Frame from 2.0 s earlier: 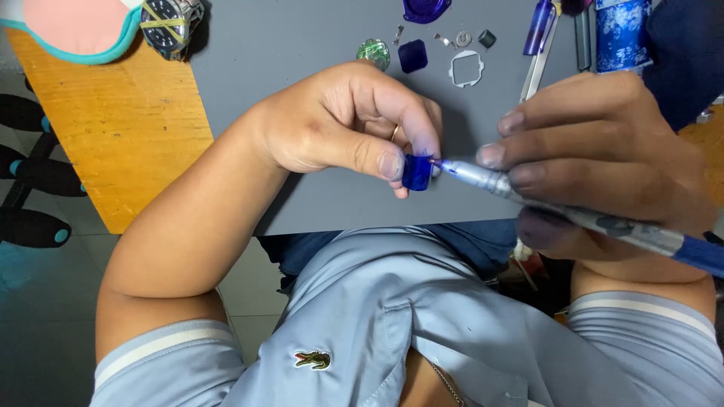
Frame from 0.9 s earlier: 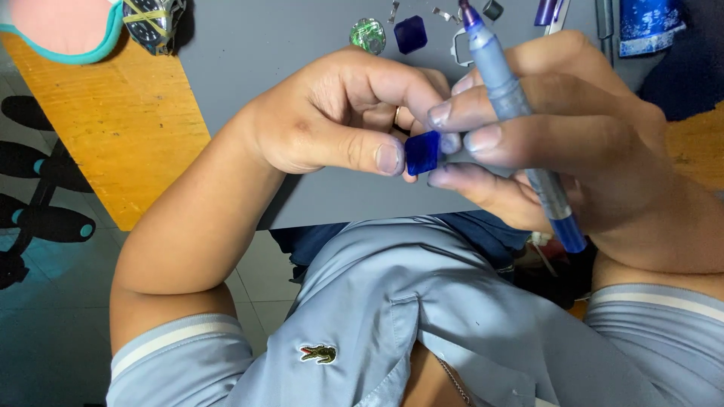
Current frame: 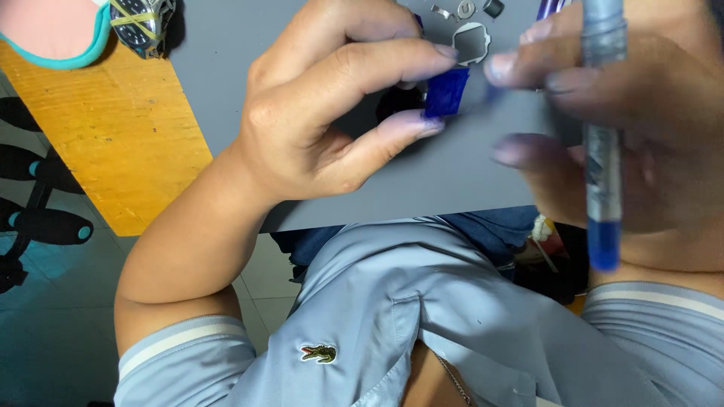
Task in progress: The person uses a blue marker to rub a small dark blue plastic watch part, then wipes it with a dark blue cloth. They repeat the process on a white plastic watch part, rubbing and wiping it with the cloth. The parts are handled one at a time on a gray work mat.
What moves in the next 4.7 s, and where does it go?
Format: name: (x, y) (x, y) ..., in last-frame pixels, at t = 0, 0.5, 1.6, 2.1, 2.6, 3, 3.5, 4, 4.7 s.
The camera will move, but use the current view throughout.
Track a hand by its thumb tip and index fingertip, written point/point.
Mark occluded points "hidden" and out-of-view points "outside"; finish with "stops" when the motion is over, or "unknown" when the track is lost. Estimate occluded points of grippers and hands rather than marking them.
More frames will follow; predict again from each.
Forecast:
blue and silver marker: (604, 124) (601, 163) (599, 169) (600, 167) (599, 175) (633, 179) (630, 181) (639, 174) (639, 169)
thin translucent blue plastic film: (446, 93) (436, 87) (437, 88) (437, 89) (434, 92) (429, 85) (426, 89) (435, 97) (439, 102)
left hand: (427, 116)/(439, 55) (415, 103)/(428, 54) (421, 102)/(427, 59) (421, 102)/(427, 60) (415, 106)/(421, 57) (412, 95)/(419, 52) (410, 96)/(422, 58) (416, 104)/(428, 66) (413, 110)/(431, 72)
right hand: (516, 149)/(556, 99) (565, 198)/(549, 134) (549, 205)/(526, 140) (557, 187)/(547, 136) (546, 199)/(527, 139) (567, 203)/(545, 124) (557, 200)/(540, 133) (577, 204)/(558, 124) (599, 213)/(566, 123)

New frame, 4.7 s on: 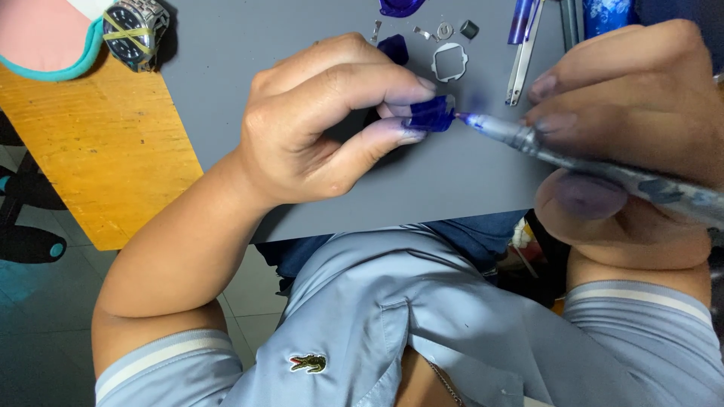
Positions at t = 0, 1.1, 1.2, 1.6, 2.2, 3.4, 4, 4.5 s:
blue and silver marker: (605, 172) (607, 156) (604, 175) (600, 170) (597, 164) (582, 188) (577, 164) (567, 168)
thin translucent blue plastic film: (431, 114) (437, 117) (438, 116) (437, 115) (437, 115) (438, 105) stops
left hand: (409, 121)/(423, 87) (416, 125)/(432, 92) (416, 123)/(432, 90) (417, 123)/(427, 86) (418, 125)/(427, 89) (418, 116)/(430, 77) (425, 123)/(430, 81) (429, 132)/(427, 77)
right hand: (573, 211)/(541, 133) (588, 132)/(564, 104) (560, 211)/(535, 137) (557, 200)/(545, 123) (547, 149)/(549, 118) (523, 193)/(511, 141) (527, 172)/(519, 117) (509, 176)/(498, 118)

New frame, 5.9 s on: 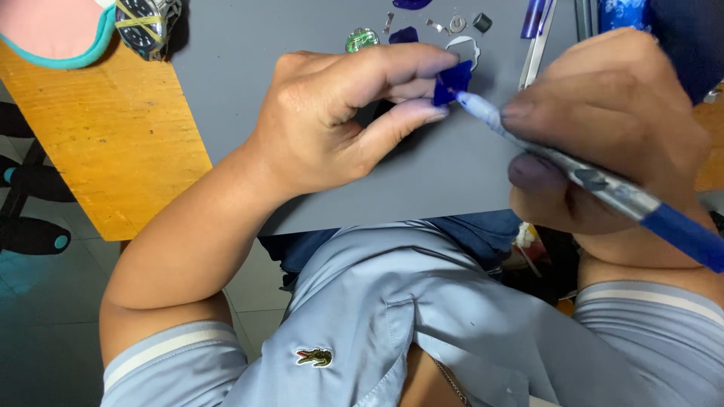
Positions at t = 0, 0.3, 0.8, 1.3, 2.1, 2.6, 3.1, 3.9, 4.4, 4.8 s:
blue and silver marker: (594, 179) (606, 189) (602, 138) (612, 124) (638, 110) (444, 75) (562, 87) (530, 89) (542, 77) (546, 77)
thin translucent blue plastic film: (452, 84) (456, 86) (457, 89) (459, 89) (391, 22) (415, 26) (437, 30) (452, 51) (460, 52) hidden
dark blue square plastic plate: (404, 36) (404, 36) (404, 36) (404, 36) (404, 36) (406, 49) (423, 48) (472, 45) (475, 50) (476, 59)
left hand: (442, 110)/(443, 61) (441, 115)/(446, 68) (441, 113)/(446, 64) (443, 114)/(449, 66) (389, 38)/(363, 25) unknown
right hand: (519, 158)/(516, 115) (526, 177)/(525, 126) (558, 133)/(527, 102) (572, 122)/(542, 91) (583, 66)/(573, 40) (418, 52)/(415, 35) (493, 31)/(555, 36) (481, 93)/(501, 56) (469, 71)/(502, 72) (467, 89)/(516, 73)

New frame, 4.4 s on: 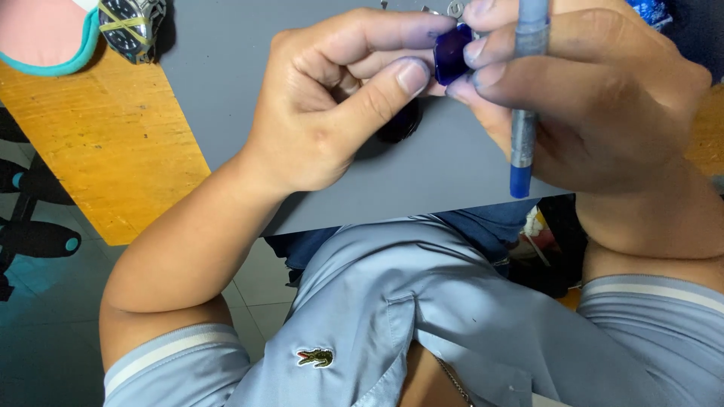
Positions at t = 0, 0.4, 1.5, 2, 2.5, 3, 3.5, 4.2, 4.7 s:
blue and silver marker: (527, 79) (533, 77) (574, 77) (558, 72) (534, 70) (560, 74) (563, 70) (542, 70) (539, 71)
thin translucent blue plastic film: (441, 54) hidden hidden hidden hidden (451, 66) (437, 39) (434, 37) hidden
dark blue square plastic plate: (455, 54) (457, 63) (454, 86) (448, 81) (449, 76) (481, 77) (474, 49) (464, 52) (456, 62)
left hand: (419, 74)/(438, 31) (423, 83)/(446, 39) (424, 108)/(441, 83) (431, 108)/(434, 89) (431, 102)/(442, 67) (426, 97)/(439, 65) (410, 69)/(432, 33) (400, 56)/(425, 23) (416, 80)/(441, 62)
right hand: (452, 74)/(485, 75) (452, 92)/(501, 75) (467, 126)/(521, 112) (456, 111)/(499, 111) (444, 101)/(482, 97) (472, 110)/(522, 85) (491, 87)/(521, 62) (475, 110)/(501, 63) (443, 89)/(488, 85)

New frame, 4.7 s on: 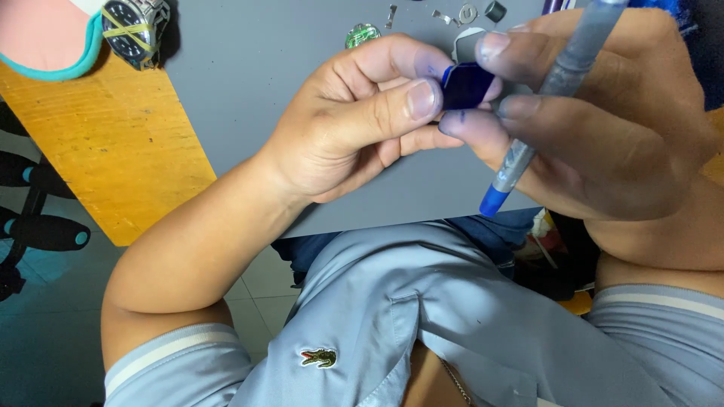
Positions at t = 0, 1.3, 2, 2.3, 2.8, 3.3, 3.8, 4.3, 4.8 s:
blue and silver marker: (552, 96) (538, 96) (555, 99) (548, 90) (554, 113) (564, 127) (556, 190) (559, 102) (545, 87)
dark blue square plastic plate: (466, 86) (460, 87) (446, 81) (443, 74) (454, 107) (469, 147) (474, 144) (435, 114) (447, 107)
left hand: (424, 102)/(450, 82) (423, 102)/(444, 85) (431, 92)/(428, 79) (423, 87)/(419, 68) (441, 120)/(438, 98) (442, 142)/(453, 123) (409, 153)/(451, 133) (424, 110)/(400, 133) (433, 112)/(418, 127)
right hand: (452, 109)/(498, 108) (449, 121)/(494, 107) (473, 111)/(544, 67) (478, 93)/(545, 43) (474, 121)/(553, 71) (484, 153)/(533, 161) (517, 184)/(510, 215) (487, 124)/(517, 127) (469, 112)/(527, 47)

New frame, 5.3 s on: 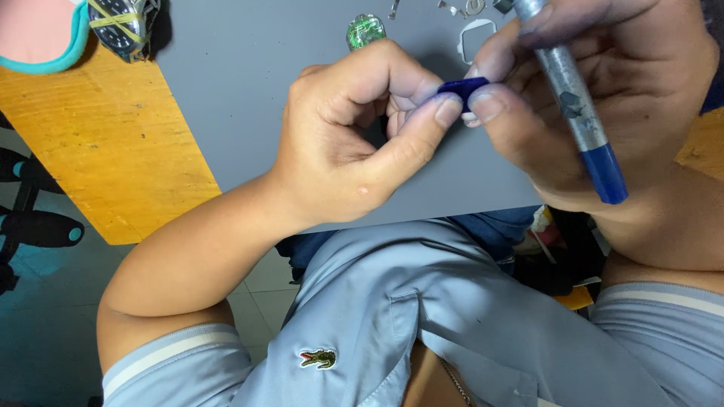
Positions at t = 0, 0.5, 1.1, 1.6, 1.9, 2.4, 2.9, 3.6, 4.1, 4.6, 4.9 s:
dark blue square plastic plate: (462, 92) (459, 83) (457, 73) (457, 68) (455, 70) (454, 75) (452, 77) (444, 72) stops
left hand: (452, 106)/(430, 116) (448, 100)/(431, 109) (437, 78)/(445, 70) (448, 86)/(433, 97) (447, 88)/(431, 98) (450, 95)/(439, 96) (449, 97)/(439, 99) (442, 86)/(426, 93) (445, 91)/(431, 105) (445, 93)/(428, 108) (442, 93)/(422, 105)
right hand: (478, 96)/(550, 32) (479, 87)/(540, 32) (467, 64)/(495, 39) (474, 64)/(499, 40) (474, 64)/(502, 44) (475, 66)/(504, 43) (469, 73)/(516, 38) (469, 80)/(505, 26) (468, 78)/(525, 33) (465, 76)/(517, 40) (462, 63)/(490, 55)

